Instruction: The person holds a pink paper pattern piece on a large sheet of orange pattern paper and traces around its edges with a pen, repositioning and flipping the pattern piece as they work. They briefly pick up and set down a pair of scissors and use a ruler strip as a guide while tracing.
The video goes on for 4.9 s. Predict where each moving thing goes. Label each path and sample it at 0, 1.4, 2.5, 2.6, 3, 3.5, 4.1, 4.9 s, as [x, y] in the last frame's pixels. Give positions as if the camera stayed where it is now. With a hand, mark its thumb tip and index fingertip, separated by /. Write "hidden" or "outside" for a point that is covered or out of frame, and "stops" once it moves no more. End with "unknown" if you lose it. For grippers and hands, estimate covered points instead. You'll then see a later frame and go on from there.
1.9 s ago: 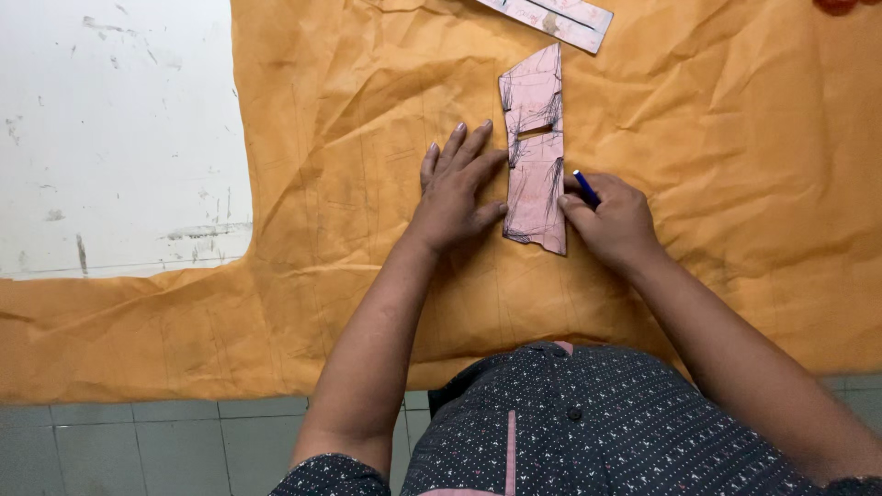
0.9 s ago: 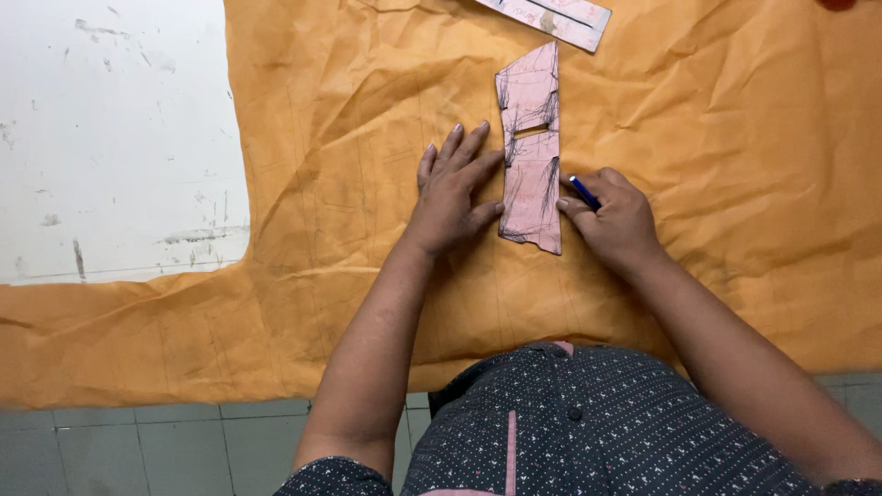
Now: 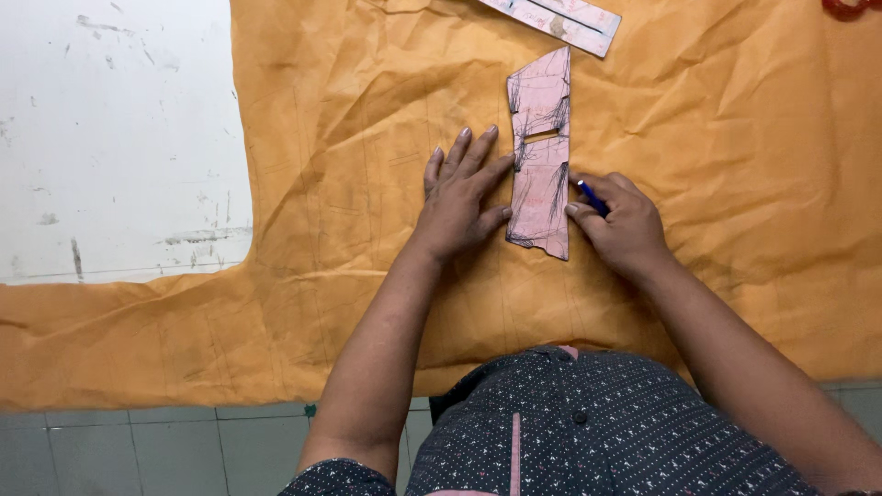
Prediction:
pink paper pattern piece with slot: [540, 156] [575, 305] stops
blue pen: [594, 198] [580, 221] [566, 150] [544, 211] [558, 226] [616, 178] [628, 120] [665, 102]
left hand: [507, 217]/[511, 158] [501, 230]/[512, 187] [576, 265]/[562, 227] [589, 278]/[577, 254] [624, 270]/[629, 237] [628, 238]/[615, 220] [629, 226]/[633, 182] [599, 258]/[607, 223]
right hand: [573, 206]/[575, 176] [561, 230]/[564, 199] [541, 178]/[552, 175] [524, 232]/[531, 223] [543, 255]/[549, 248] [600, 191]/[599, 179] [599, 134]/[609, 130] [630, 115]/[643, 107]

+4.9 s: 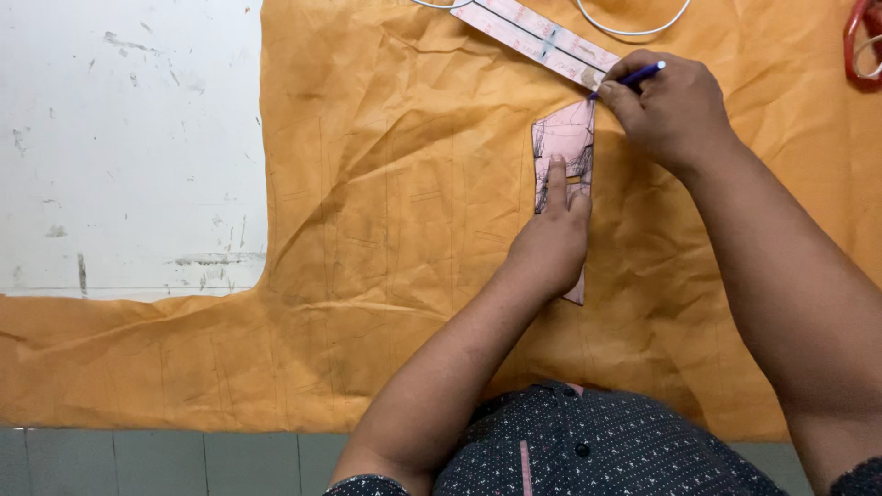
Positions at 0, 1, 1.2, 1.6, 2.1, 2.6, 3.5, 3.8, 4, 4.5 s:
pink paper pattern piece with slot: [568, 186] [568, 186] [568, 186] [568, 186] [568, 186] [568, 186] [568, 186] [568, 186] [568, 186] [500, 113]
blue pen: [634, 77] [619, 148] [611, 189] [599, 217] [581, 319] [541, 288] [551, 150] [566, 138] [537, 150] [572, 191]
left hand: [568, 235]/[577, 201] [552, 237]/[558, 205] [548, 226]/[549, 212] [531, 249]/[528, 206] [520, 241]/[519, 205] [506, 233]/[522, 192] [512, 229]/[514, 206] [513, 224]/[513, 203] [508, 223]/[511, 193] [494, 227]/[493, 184]
right hand: [601, 89]/[613, 83] [593, 153]/[603, 145] [587, 193]/[595, 186] [577, 219]/[584, 209] [564, 321]/[566, 312] [527, 295]/[526, 281] [531, 154]/[533, 148] [543, 142]/[552, 142] [520, 154]/[521, 147] [557, 193]/[548, 198]

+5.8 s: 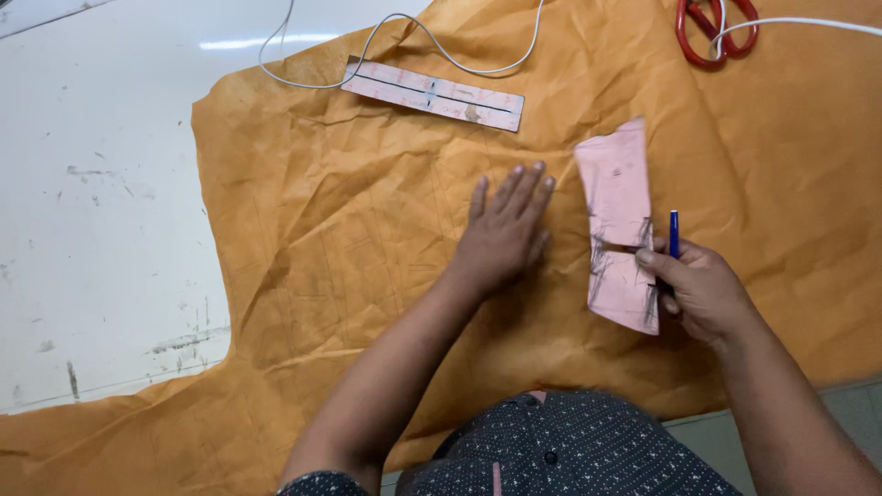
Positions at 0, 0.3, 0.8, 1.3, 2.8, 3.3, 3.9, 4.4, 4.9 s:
pink paper pattern piece with slot: [619, 227] [609, 211] [543, 201] [535, 202] [541, 180] [545, 175] [546, 168] [546, 138] [546, 138]
blue pen: [674, 237] [663, 236] [592, 213] [585, 220] [596, 209] [597, 205] [594, 199] [549, 203] [551, 197]
pink ruler strip with black line: [433, 95] [434, 72] [436, 50] stops
left hand: [549, 230]/[550, 174] [517, 130]/[508, 92] [494, 177]/[493, 166] [517, 254]/[510, 200] [523, 240]/[522, 184] [525, 233]/[525, 180] [532, 245]/[537, 188] [602, 272]/[599, 247] [606, 264]/[614, 232]
right hand: [641, 255]/[634, 255] [624, 247]/[628, 240] [564, 236]/[575, 220] [569, 235]/[569, 216] [575, 222]/[576, 201] [577, 218]/[577, 197] [578, 214]/[581, 194] [531, 218]/[539, 210] [537, 212]/[546, 201]

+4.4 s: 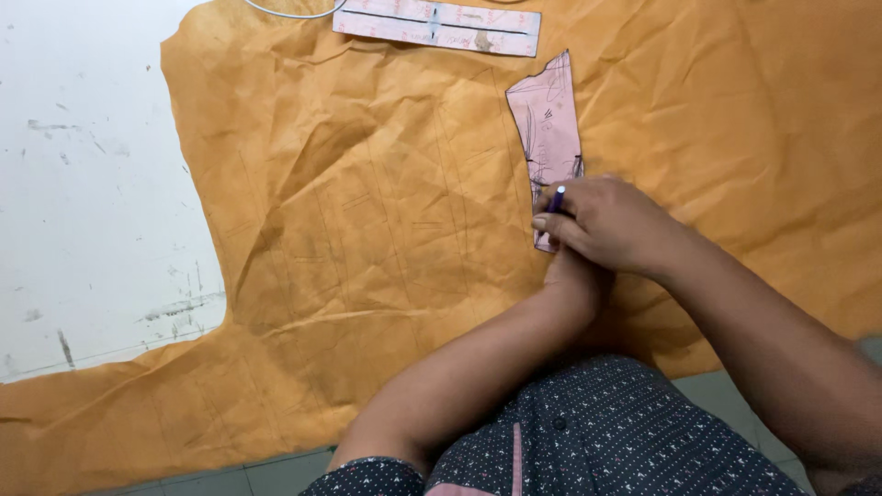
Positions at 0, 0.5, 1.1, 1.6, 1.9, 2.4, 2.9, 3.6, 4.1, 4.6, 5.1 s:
blue pen: [555, 204] [558, 197] [563, 155] [552, 101] [524, 31] outside [610, 34] [623, 162] [628, 212] [618, 246] [600, 190]
left hand: [603, 263]/[601, 236] [607, 256]/[618, 222] [596, 237]/[588, 204] [583, 193]/[582, 147] [574, 159]/[569, 96] [557, 163]/[556, 94] [549, 191]/[556, 97] [546, 182]/[548, 101] [549, 190]/[546, 97] [545, 198]/[546, 120] [529, 191]/[546, 100]
right hand: [536, 220]/[544, 211] [542, 212]/[552, 201] [544, 169]/[551, 160] [534, 112]/[543, 108] [507, 49]/[516, 45] [570, 7]/[576, 10] [590, 43]/[600, 39] [603, 165]/[611, 159] [611, 213]/[620, 203] [599, 248]/[607, 237] [579, 195]/[582, 187]

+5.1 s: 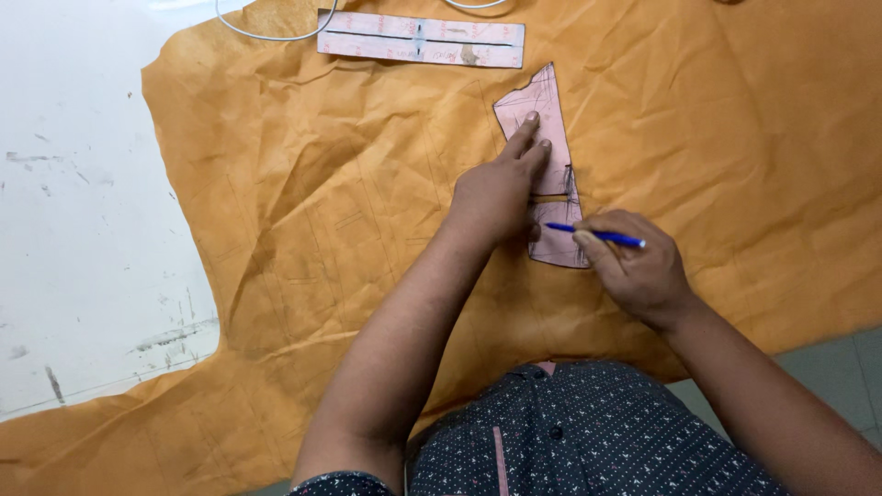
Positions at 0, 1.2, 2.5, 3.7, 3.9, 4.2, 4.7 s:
pink paper pattern piece with slot: [551, 172] [551, 172] [551, 172] [551, 172] [551, 172] [548, 188] [572, 201]
blue pen: [601, 234] [582, 211] [783, 350] [796, 137] outside outside [759, 218]
large orange sheet: [426, 227] [426, 227] [563, 319] [552, 233] [533, 217] [510, 209] [528, 225]
left hand: [528, 230]/[544, 141] [527, 232]/[544, 141] [518, 352]/[485, 312] [521, 338]/[490, 306] [545, 309]/[514, 279] [635, 268]/[597, 236] [617, 257]/[604, 245]
right hand: [581, 238]/[584, 230] [566, 217]/[568, 203] [775, 354]/[794, 318] [787, 141]/[801, 106] outside outside [727, 228]/[701, 238]

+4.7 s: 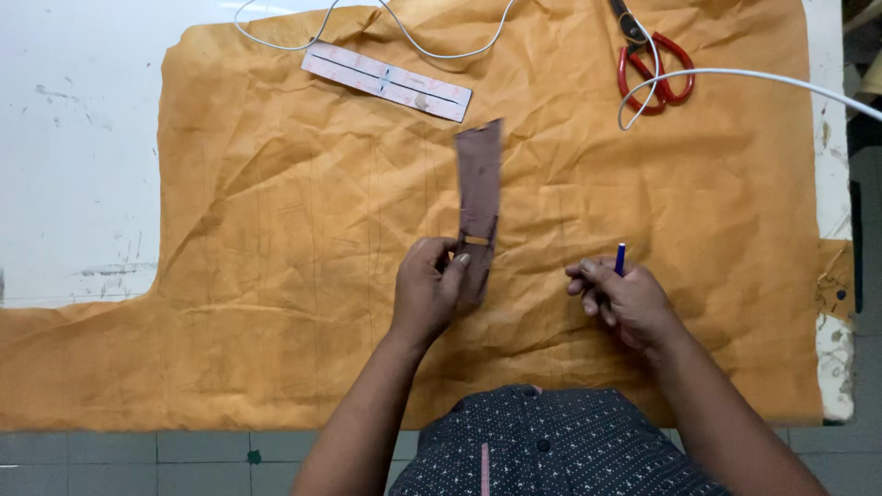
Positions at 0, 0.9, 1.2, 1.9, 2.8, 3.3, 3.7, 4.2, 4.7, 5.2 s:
pink paper pattern piece with slot: [477, 218] [526, 201] stops
blue pen: [620, 260] [572, 233] [570, 236] [565, 238] [568, 237] [567, 237] [565, 238] [563, 237] [534, 237] [541, 239]
left hand: [468, 256]/[461, 244] [498, 246]/[497, 194] [493, 251]/[497, 194] [494, 252]/[494, 193] [496, 250]/[498, 192] [495, 247]/[497, 190] [495, 248]/[495, 190] [496, 247]/[498, 187] [484, 159]/[485, 120] [498, 221]/[501, 183]
right hand: [590, 263]/[574, 272] [548, 242]/[556, 236] [546, 249]/[555, 243] [544, 244]/[549, 220] [550, 244]/[551, 219] [548, 245]/[550, 219] [547, 246]/[549, 219] [544, 243]/[547, 214] [538, 252]/[526, 221] [543, 252]/[529, 222]

